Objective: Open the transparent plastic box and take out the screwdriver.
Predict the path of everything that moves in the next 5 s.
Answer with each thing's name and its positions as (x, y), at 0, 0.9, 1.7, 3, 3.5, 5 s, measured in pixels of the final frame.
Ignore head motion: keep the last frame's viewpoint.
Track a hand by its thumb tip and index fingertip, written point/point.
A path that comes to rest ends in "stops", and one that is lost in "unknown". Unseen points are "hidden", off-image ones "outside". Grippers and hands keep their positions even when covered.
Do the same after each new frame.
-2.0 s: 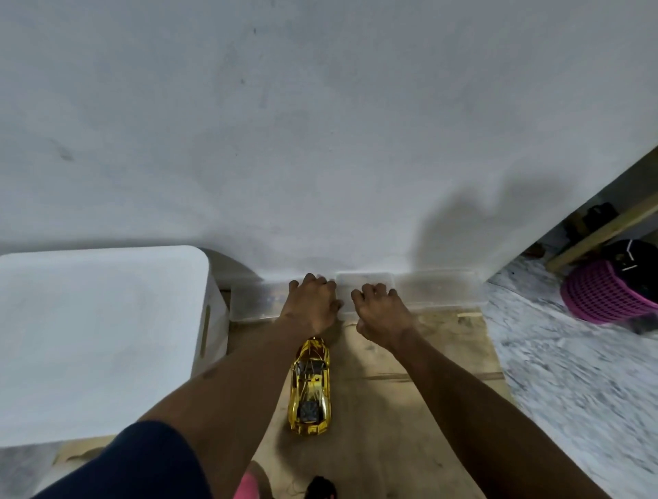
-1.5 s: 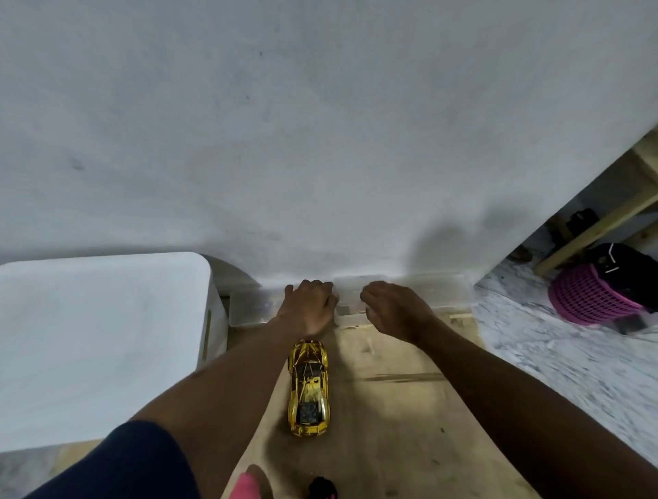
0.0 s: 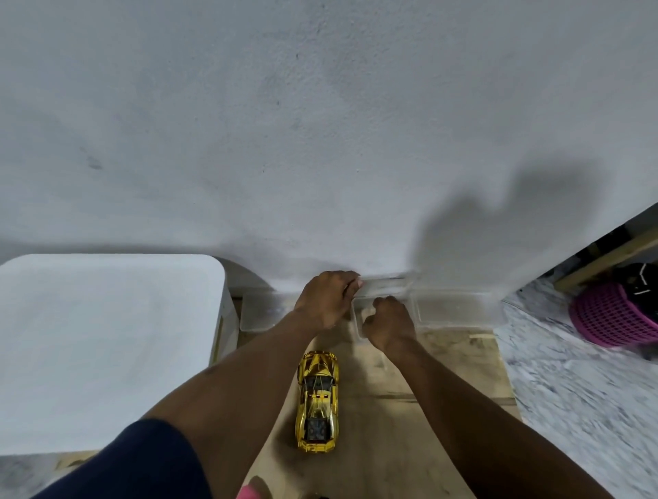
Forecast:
long clear plastic box: (276, 312) (276, 312) (276, 312) (276, 312) (276, 312) (289, 317)
bunch of blue and white batteries: hidden hidden (363, 311) hidden (380, 393) (388, 401)
left hand: (358, 277)/(350, 293) (355, 275)/(355, 280) (357, 285)/(372, 276) (319, 339)/(317, 312) (316, 343)/(312, 312) (270, 316)/(282, 288)
right hand: (369, 317)/(374, 307) (360, 318)/(365, 331) (350, 299)/(352, 314) (364, 378)/(380, 374) (364, 384)/(377, 377) (320, 338)/(325, 300)

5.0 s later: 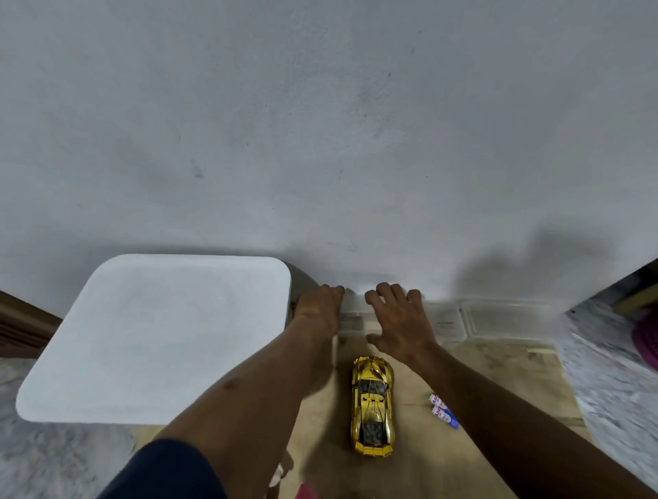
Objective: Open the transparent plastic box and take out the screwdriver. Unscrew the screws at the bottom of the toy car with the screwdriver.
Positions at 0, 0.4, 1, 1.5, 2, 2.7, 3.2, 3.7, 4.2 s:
gold toy car: (372, 406) (372, 406) (372, 406) (372, 406) (374, 407) (374, 377) (379, 371) (391, 357) (399, 350)
long clear plastic box: (344, 320) (344, 320) (342, 320) (339, 358) stops
clear-handled screwdriver: hidden (342, 322) (345, 322) (437, 335) (441, 348) (444, 322) (442, 307) (447, 296) (445, 293)
left hand: (325, 318)/(336, 292) (326, 294)/(334, 284) (325, 294)/(335, 285) (376, 357)/(372, 343) (394, 414)/(386, 361) (388, 358)/(397, 338) (383, 349)/(399, 353) (384, 341)/(403, 333) (392, 343)/(402, 323)
right hand: (372, 343)/(377, 305) (367, 328)/(356, 322) (354, 326)/(348, 314) (438, 341)/(445, 336) (442, 355)/(446, 350) (445, 334)/(448, 331) (438, 316)/(436, 311) (445, 301)/(443, 274) (440, 299)/(440, 270)

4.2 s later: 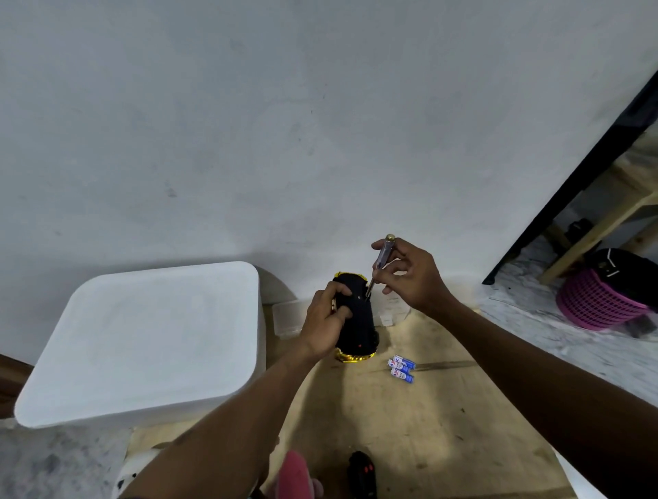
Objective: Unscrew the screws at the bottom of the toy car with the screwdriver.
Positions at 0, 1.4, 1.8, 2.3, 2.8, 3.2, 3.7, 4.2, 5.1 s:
gold toy car: (354, 317) (353, 304) (349, 292) (344, 288) (339, 287) (339, 286) (337, 285) (334, 285) (332, 284)
clear-handled screwdriver: (379, 264) (375, 258) (366, 239) (358, 242) (354, 241) (353, 241) (351, 236) stops
black battery cover: (356, 317) (355, 302) (351, 289) (346, 285) (341, 284) (341, 283) (339, 282) stops
left hand: (347, 312)/(353, 296) (343, 312)/(346, 287) (340, 299)/(342, 274) (333, 294)/(335, 272) (327, 292)/(330, 269) (328, 290)/(330, 268) (327, 292)/(329, 268) stops
right hand: (377, 271)/(374, 248) (367, 261)/(373, 231) (367, 240)/(369, 206) (358, 234)/(358, 211) (363, 236)/(357, 206) (353, 233)/(354, 208) (360, 231)/(353, 201) (353, 230)/(348, 205) (349, 228)/(346, 200)

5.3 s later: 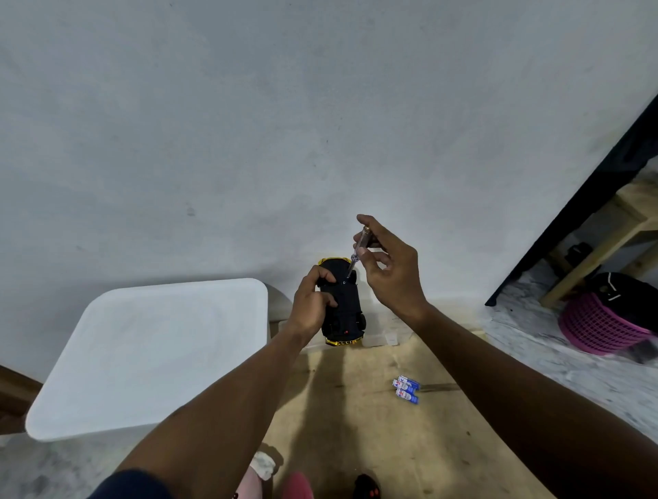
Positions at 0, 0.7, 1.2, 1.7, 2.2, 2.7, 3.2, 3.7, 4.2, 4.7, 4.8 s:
gold toy car: (340, 301) (337, 301) (339, 304) (337, 304) (336, 303) (334, 304) (334, 304) (335, 304) (345, 318) (351, 326) (354, 325)
clear-handled screwdriver: (358, 252) (351, 251) (348, 264) (349, 271) (346, 271) (343, 269) (341, 267) (350, 267) (451, 382) (452, 446) (452, 446)
black battery cover: (343, 298) (340, 298) (342, 303) (340, 303) (338, 304) (336, 302) (336, 304) (337, 303) (348, 320) (357, 326) (358, 326)
left hand: (332, 307)/(334, 285) (329, 306)/(332, 285) (330, 309)/(331, 288) (327, 310)/(328, 287) (328, 313)/(329, 286) (324, 314)/(325, 287) (324, 314)/(326, 288) (324, 313)/(326, 287) (337, 325)/(337, 297) (343, 333)/(346, 305) (344, 333)/(347, 303)
right hand: (363, 248)/(359, 220) (360, 246)/(359, 211) (352, 248)/(350, 223) (350, 248)/(351, 224) (350, 247)/(349, 221) (351, 247)/(350, 220) (353, 242)/(349, 215) (363, 244)/(367, 205) (444, 354)/(443, 337) (438, 393)/(440, 371) (428, 358)/(431, 343)

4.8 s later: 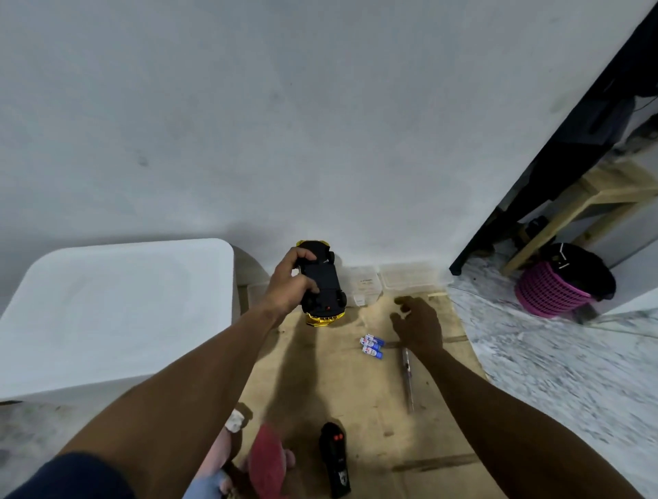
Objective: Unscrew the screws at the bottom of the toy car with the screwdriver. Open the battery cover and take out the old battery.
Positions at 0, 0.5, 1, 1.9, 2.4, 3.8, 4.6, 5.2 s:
gold toy car: (321, 283) (322, 279) (307, 277) (311, 284) (317, 268) (317, 266) (314, 264) (307, 274)
black battery cover: (323, 280) (323, 273) (350, 279) (353, 377) stops
blue and white AA battery: hidden hidden (306, 266) (310, 273) (317, 259) (338, 256) (334, 256) hidden
left hand: (311, 290)/(314, 261) (312, 290)/(317, 245) (292, 292)/(300, 246) (295, 297)/(304, 251) (307, 286)/(312, 235) (296, 261)/(307, 230) (294, 252)/(306, 225) (292, 249)/(312, 230)
right hand: (393, 315)/(396, 301) (319, 265)/(315, 255) (356, 267)/(354, 262) (352, 278)/(351, 277) (328, 264)/(327, 255) (311, 262)/(315, 257) (307, 262)/(307, 259) (315, 268)/(298, 259)

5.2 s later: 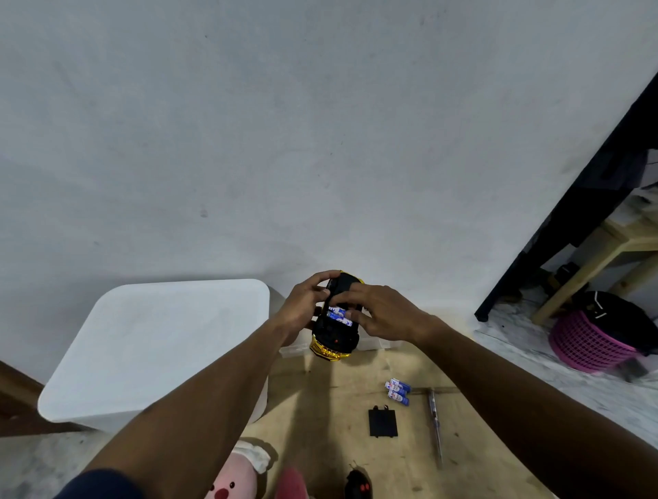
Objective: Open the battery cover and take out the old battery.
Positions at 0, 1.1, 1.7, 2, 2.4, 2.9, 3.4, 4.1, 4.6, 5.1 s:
gold toy car: (338, 316) (342, 309) (340, 321) (338, 321) (333, 319) (341, 325) (341, 309) (339, 293) (335, 292) (333, 290)
blue and white AA battery: (340, 312) (339, 309) (342, 317) (337, 314) (329, 311) (341, 299) (352, 288) hidden hidden hidden
blue and white AA battery: (339, 318) (341, 315) (342, 322) (334, 319) (326, 317) (334, 313) (342, 309) (344, 297) (341, 297) hidden
left hand: (325, 292)/(344, 275) (327, 291)/(340, 270) (330, 300)/(348, 279) (328, 296)/(346, 279) (319, 290)/(338, 276) (328, 303)/(346, 284) (325, 286)/(338, 269) (324, 274)/(331, 256) (323, 277)/(325, 254) (321, 277)/(324, 253)
right hand: (346, 310)/(330, 301) (335, 305)/(335, 301) (338, 306)/(325, 299) (337, 312)/(332, 308) (330, 310)/(322, 303) (330, 312)/(326, 305) (340, 287)/(340, 286) (348, 286)/(360, 302) (347, 287)/(350, 292) (341, 284)/(353, 291)

